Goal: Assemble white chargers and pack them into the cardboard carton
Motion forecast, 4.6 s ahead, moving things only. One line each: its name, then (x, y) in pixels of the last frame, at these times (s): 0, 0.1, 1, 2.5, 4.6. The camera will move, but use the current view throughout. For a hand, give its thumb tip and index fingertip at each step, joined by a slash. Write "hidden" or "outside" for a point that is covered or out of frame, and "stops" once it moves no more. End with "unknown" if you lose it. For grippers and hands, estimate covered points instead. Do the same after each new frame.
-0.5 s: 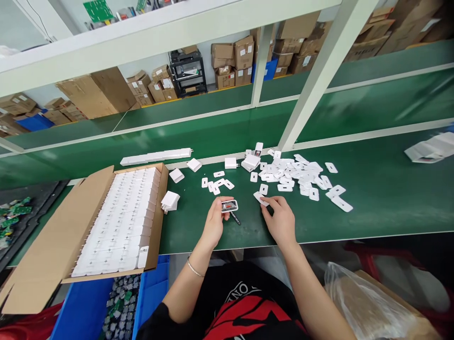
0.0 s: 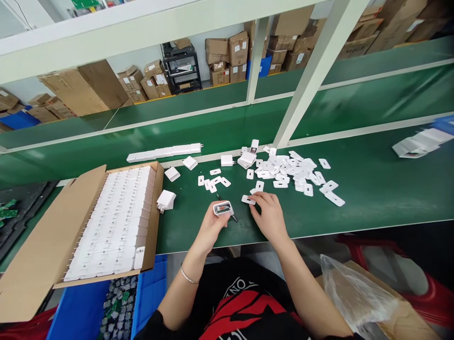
white charger: (223, 209) (217, 212) (215, 227) (227, 226) (205, 217)
black tweezers: (234, 216) (234, 216) (255, 196) (270, 218) (213, 171)
left hand: (227, 209)/(228, 205) (227, 215)/(221, 207) (226, 236)/(218, 219) (237, 235)/(231, 218) (209, 213)/(208, 216)
right hand: (251, 203)/(247, 198) (243, 204)/(242, 198) (264, 200)/(251, 193) (247, 222)/(241, 221) (223, 149)/(214, 146)

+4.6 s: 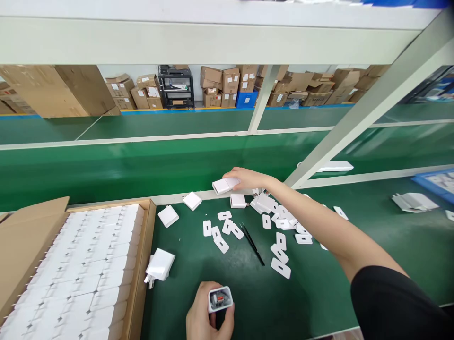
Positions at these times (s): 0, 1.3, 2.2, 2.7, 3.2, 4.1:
white charger: (228, 183) (203, 222) (202, 230) (226, 251) (237, 258) (230, 248)
white charger: (220, 187) (187, 231) (204, 260) stops
white charger: (236, 180) (220, 210) stops
white slotted charger cover: (281, 268) (281, 268) (281, 268) (281, 268) (282, 273) (285, 281)
right hand: (234, 188)/(222, 181) (197, 232)/(187, 221) (207, 237)/(192, 233) (229, 256)/(210, 254) (241, 270)/(221, 249) (289, 289)/(278, 273)

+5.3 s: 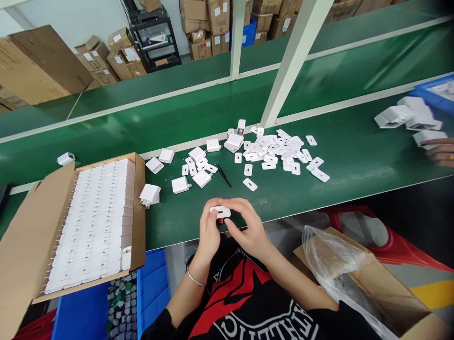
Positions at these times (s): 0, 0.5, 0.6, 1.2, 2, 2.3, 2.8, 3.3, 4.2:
white charger: (220, 214) (224, 214) (225, 214) (221, 213) (225, 212) (225, 214) (218, 217) (120, 226) hidden
white slotted charger cover: (221, 212) (224, 212) (225, 212) (221, 215) (226, 222) (227, 225) hidden hidden hidden
left hand: (214, 207)/(225, 206) (216, 211)/(228, 207) (218, 211)/(229, 206) (216, 211)/(225, 206) (213, 224)/(215, 199) (225, 227)/(220, 206) (215, 217)/(215, 208) (124, 226)/(112, 216) (143, 222)/(136, 219)
right hand: (228, 216)/(223, 204) (226, 208)/(222, 208) (226, 209)/(223, 206) (223, 211)/(222, 206) (229, 219)/(227, 201) (226, 225)/(225, 204) (221, 226)/(216, 204) (241, 194)/(241, 184) (248, 191)/(247, 182)

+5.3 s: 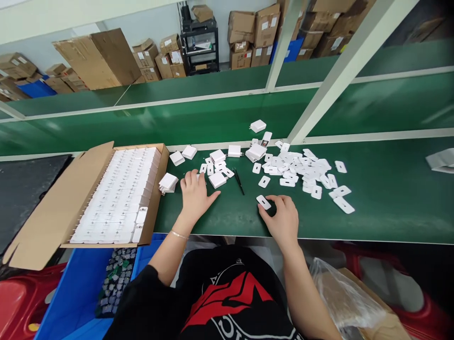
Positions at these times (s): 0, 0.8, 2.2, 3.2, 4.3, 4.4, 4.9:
white charger: (217, 179) (230, 213) (238, 203) (148, 195) (147, 199) stops
white charger: (196, 181) (196, 181) (196, 181) (196, 181) (216, 206) (218, 212) (223, 221)
white slotted charger cover: (263, 202) (244, 214) (235, 211) hidden hidden hidden hidden
white slotted charger cover: (264, 181) (264, 181) (264, 181) (262, 191) (241, 205) (238, 208) (235, 220)
left hand: (216, 191)/(205, 177) (239, 220)/(228, 206) (230, 208)/(238, 201) (151, 194)/(148, 189) (223, 212)/(211, 199) (229, 218)/(215, 204) (237, 226)/(219, 208)
right hand: (262, 204)/(266, 199) (242, 220)/(244, 211) (234, 212)/(237, 198) (258, 200)/(261, 193) (244, 211)/(243, 204) (241, 214)/(240, 207) (235, 228)/(237, 216)

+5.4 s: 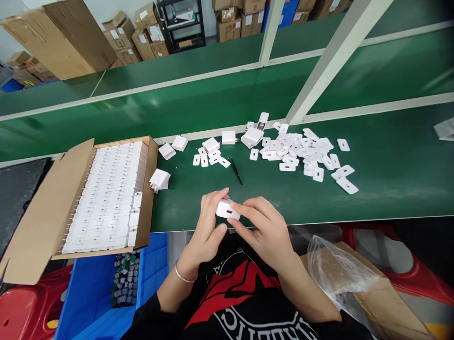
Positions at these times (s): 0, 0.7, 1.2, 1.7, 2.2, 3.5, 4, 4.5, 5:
white charger: (227, 208) (231, 203) (226, 204) (219, 210) (125, 177) hidden hidden hidden hidden
white charger: (211, 145) (211, 145) (211, 145) (211, 145) (211, 145) (209, 150) (221, 189) (221, 200) (215, 200)
white slotted charger cover: hidden hidden hidden hidden hidden (282, 181) (273, 185) (282, 178) (280, 178)
left hand: (227, 219)/(230, 193) (225, 208)/(235, 201) (217, 207)/(228, 206) (223, 212)/(221, 199) (137, 178)/(122, 170) (217, 154)/(207, 145) (239, 194)/(214, 183) (216, 196)/(220, 190) (206, 197)/(214, 192)
right hand: (233, 218)/(226, 209) (230, 208)/(231, 196) (223, 212)/(224, 199) (223, 221)/(217, 199) (241, 196)/(239, 185) (283, 186)/(283, 182) (272, 185)/(275, 181) (275, 180)/(280, 171) (278, 180)/(279, 174)

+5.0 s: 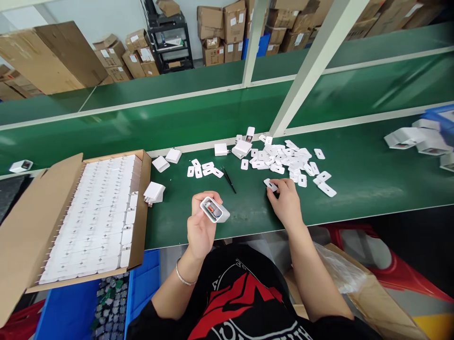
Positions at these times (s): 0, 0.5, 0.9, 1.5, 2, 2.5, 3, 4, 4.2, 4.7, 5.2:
black tweezers: (228, 179) (236, 176) (242, 174) (288, 208) (276, 232) (271, 229) (257, 232) (238, 176) stops
white charger: (214, 210) (223, 218) (218, 218) (226, 221) (225, 226) (223, 224) (221, 223) (221, 210) (220, 209) (215, 212) (224, 208)
white slotted charger cover: (270, 185) (273, 184) (273, 184) (273, 184) (273, 184) (273, 184) (273, 184) (249, 196) (226, 210) (216, 211) (223, 216)
left hand: (205, 207)/(212, 201) (223, 218)/(220, 207) (234, 225)/(218, 209) (231, 232)/(226, 195) (227, 231)/(222, 198) (227, 230)/(220, 196) (228, 228)/(220, 198) (205, 206)/(223, 199) (208, 208)/(221, 197) (209, 208)/(217, 204) (213, 214)/(224, 200)
right hand: (269, 188)/(269, 182) (227, 180)/(221, 169) (247, 179)/(243, 172) (271, 207)/(259, 202) (243, 234)/(242, 226) (241, 231)/(239, 223) (232, 230)/(228, 229) (249, 200)/(251, 194) (226, 216)/(227, 211) (221, 217)/(221, 207) (222, 216)/(223, 203)

